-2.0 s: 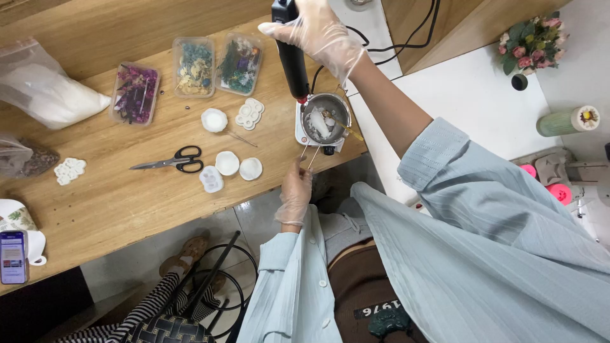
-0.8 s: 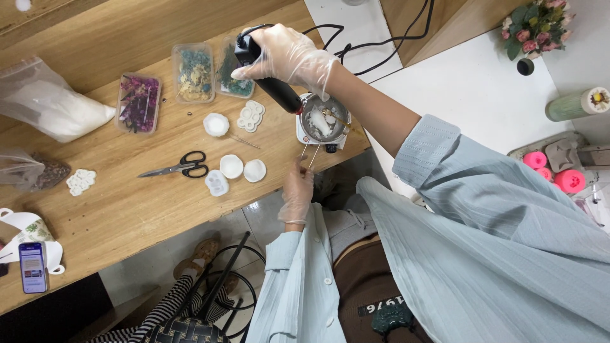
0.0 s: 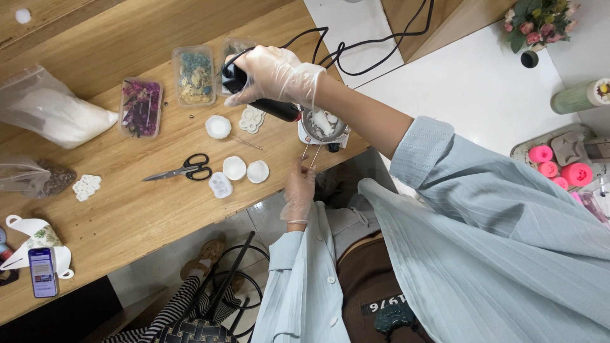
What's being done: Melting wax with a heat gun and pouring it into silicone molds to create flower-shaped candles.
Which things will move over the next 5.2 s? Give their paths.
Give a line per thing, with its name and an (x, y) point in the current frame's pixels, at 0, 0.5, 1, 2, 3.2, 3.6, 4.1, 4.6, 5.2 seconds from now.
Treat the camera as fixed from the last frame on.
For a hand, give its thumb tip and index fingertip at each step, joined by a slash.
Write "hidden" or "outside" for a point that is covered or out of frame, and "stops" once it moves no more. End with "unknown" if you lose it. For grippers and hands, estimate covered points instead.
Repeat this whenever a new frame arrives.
black heat gun: (259, 97) (256, 105) (255, 110) (259, 113) (257, 126) (316, 54) (363, 96) (363, 97) (360, 101)
steel melting pot with wire handle: (324, 122) (324, 126) (322, 128) (328, 132) (329, 122) (327, 108) (325, 120) (328, 126) (329, 130)
left hand: (314, 168)/(306, 156) (313, 167)/(306, 154) (313, 167)/(305, 154) (316, 170)/(302, 157) (302, 180)/(290, 176) (297, 185)/(282, 180) (295, 175)/(274, 168) (306, 185)/(280, 165) (308, 181)/(292, 156)
right hand: (229, 108)/(243, 81) (230, 123)/(244, 94) (228, 129)/(235, 100) (231, 129)/(240, 101) (234, 151)/(235, 117) (300, 44)/(316, 31) (373, 86)/(382, 76) (370, 88)/(381, 80) (360, 97)/(371, 85)

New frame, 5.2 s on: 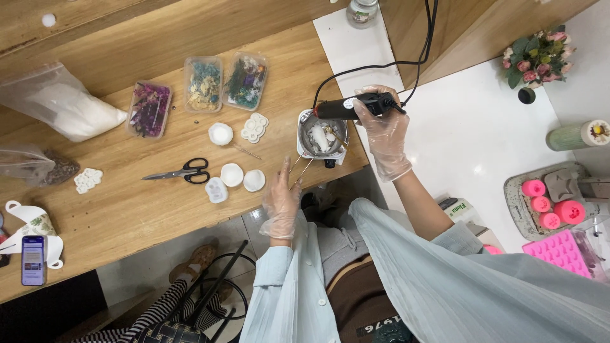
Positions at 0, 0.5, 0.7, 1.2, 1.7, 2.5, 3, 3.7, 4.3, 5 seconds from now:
steel melting pot with wire handle: (323, 133) (324, 133) (324, 132) (321, 127) (326, 129) stops
right hand: (353, 103)/(365, 93) (354, 102)/(366, 90) (353, 102)/(364, 90) (355, 99)/(367, 88) (382, 103)/(384, 101) (379, 103)/(379, 103) (373, 103)/(374, 102) (371, 105)/(372, 104) (370, 105)/(371, 103) (372, 104)/(375, 100)

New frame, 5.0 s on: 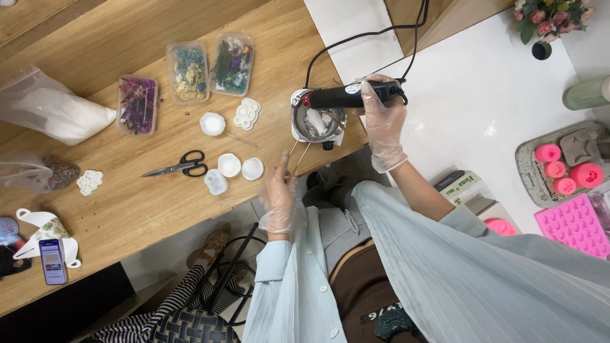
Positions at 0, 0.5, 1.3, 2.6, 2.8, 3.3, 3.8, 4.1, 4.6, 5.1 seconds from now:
black heat gun: (349, 95) (344, 99) (348, 93) (340, 99) (337, 95) (302, 101) (306, 112) (307, 114) (295, 126) (280, 138)
steel melting pot with wire handle: (317, 117) (315, 113) (319, 112) (319, 125) (320, 124) (321, 127) (318, 132) (318, 134) (315, 137) hidden
small gold spoon: (338, 124) (338, 124) (338, 124) (326, 148) (324, 149) (327, 148) (319, 152) (318, 153) (315, 156) hidden
left hand: (296, 176)/(287, 152) (308, 173)/(297, 155) (302, 168)/(290, 149) (257, 137)/(264, 114) (259, 129)/(265, 107) (264, 127)/(269, 103) (261, 119)/(268, 100) (262, 120)/(271, 98) (263, 124)/(260, 109) (265, 116)/(256, 115)
right hand: (364, 86)/(368, 82) (357, 89)/(362, 81) (362, 82)/(366, 76) (350, 78)/(350, 75) (340, 78)/(343, 72) (284, 113)/(291, 93) (290, 127)/(296, 101) (287, 134)/(298, 109) (278, 149)/(291, 128) (270, 161)/(276, 128)

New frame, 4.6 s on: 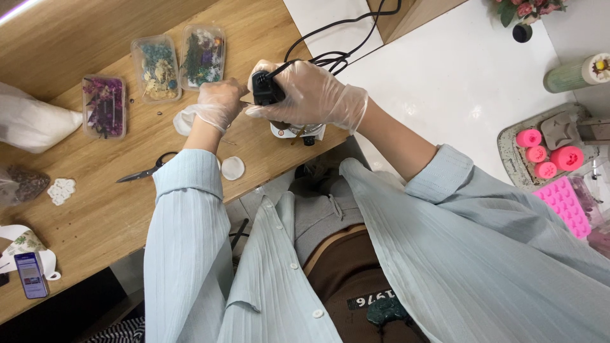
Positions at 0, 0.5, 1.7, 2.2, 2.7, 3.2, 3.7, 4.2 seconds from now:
black heat gun: (268, 93) (255, 108) (253, 106) (299, 60) (322, 63) (337, 93) stops
steel melting pot with wire handle: (300, 118) hidden hidden (305, 104) (303, 109) (308, 119) (308, 113) (303, 111)
small gold spoon: (298, 135) hidden hidden (308, 121) (312, 124) (319, 123) (325, 117) (319, 115)
left hand: (249, 107)/(245, 92) (249, 97)/(241, 98) (249, 97)/(241, 94) (245, 108)/(253, 86) (257, 140)/(251, 124) (293, 169)/(284, 173) (314, 167)/(302, 172) (354, 135)/(359, 142)
right hand: (250, 116)/(265, 96) (244, 131)/(250, 97) (240, 131)/(251, 96) (280, 56)/(295, 47) (302, 67)/(320, 50) (330, 109)/(338, 78) (346, 99)/(358, 76) (344, 97)/(356, 77)

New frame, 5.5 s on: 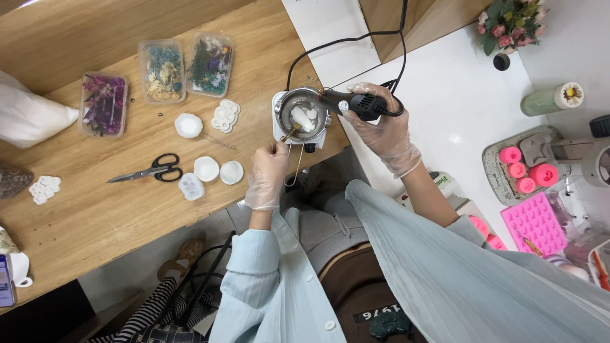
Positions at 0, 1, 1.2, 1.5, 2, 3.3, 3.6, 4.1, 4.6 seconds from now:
black heat gun: (352, 104) (353, 107) (356, 108) (351, 115) (347, 116) (350, 117) (350, 116) (344, 111) (343, 108)
steel melting pot with wire handle: (303, 114) (308, 116) (307, 120) (305, 121) (310, 121) (313, 122) stops
small gold spoon: (290, 133) (302, 140) (305, 144) (309, 143) stops
left hand: (284, 141)/(282, 151) (329, 153)/(330, 168) (339, 150)/(340, 167) (340, 146)/(348, 161) (343, 148)/(352, 161) (353, 152)/(355, 154) (353, 152)/(357, 155) stops
right hand: (346, 113)/(361, 89) (348, 116)/(363, 94) (353, 116)/(368, 95) (348, 126)/(362, 104) (346, 126)/(360, 103) (349, 129)/(364, 106) (349, 129)/(364, 106) (343, 124)/(357, 101) (343, 117)/(357, 95)

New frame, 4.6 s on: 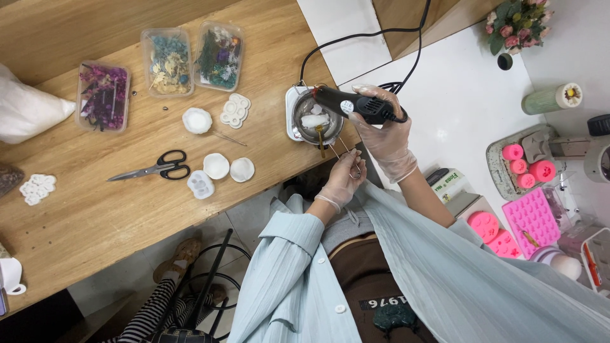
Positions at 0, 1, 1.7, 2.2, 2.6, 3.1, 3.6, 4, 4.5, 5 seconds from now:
black heat gun: (351, 105) (339, 47) (335, 47) (343, 64) (361, 78) (348, 91) (363, 89) (361, 89) (350, 80) (349, 81)
steel melting pot with wire handle: (317, 117) (317, 114) (318, 113) (316, 113) (314, 111) (308, 115) stops
left hand: (353, 151)/(358, 154) (348, 149)/(354, 153) (349, 149)/(353, 153) (347, 147)/(353, 151) (345, 145)/(351, 149) (344, 146)/(348, 149) (341, 146)/(348, 148) (349, 154)/(355, 153) stops
right hand: (349, 114)/(366, 92) outside/(362, 9) (339, 10)/(346, 17) (347, 51)/(353, 44) (372, 70)/(380, 57) (356, 87)/(366, 71) (365, 82)/(378, 69) (348, 88)/(367, 69) (332, 85)/(351, 63) (330, 85)/(349, 64)

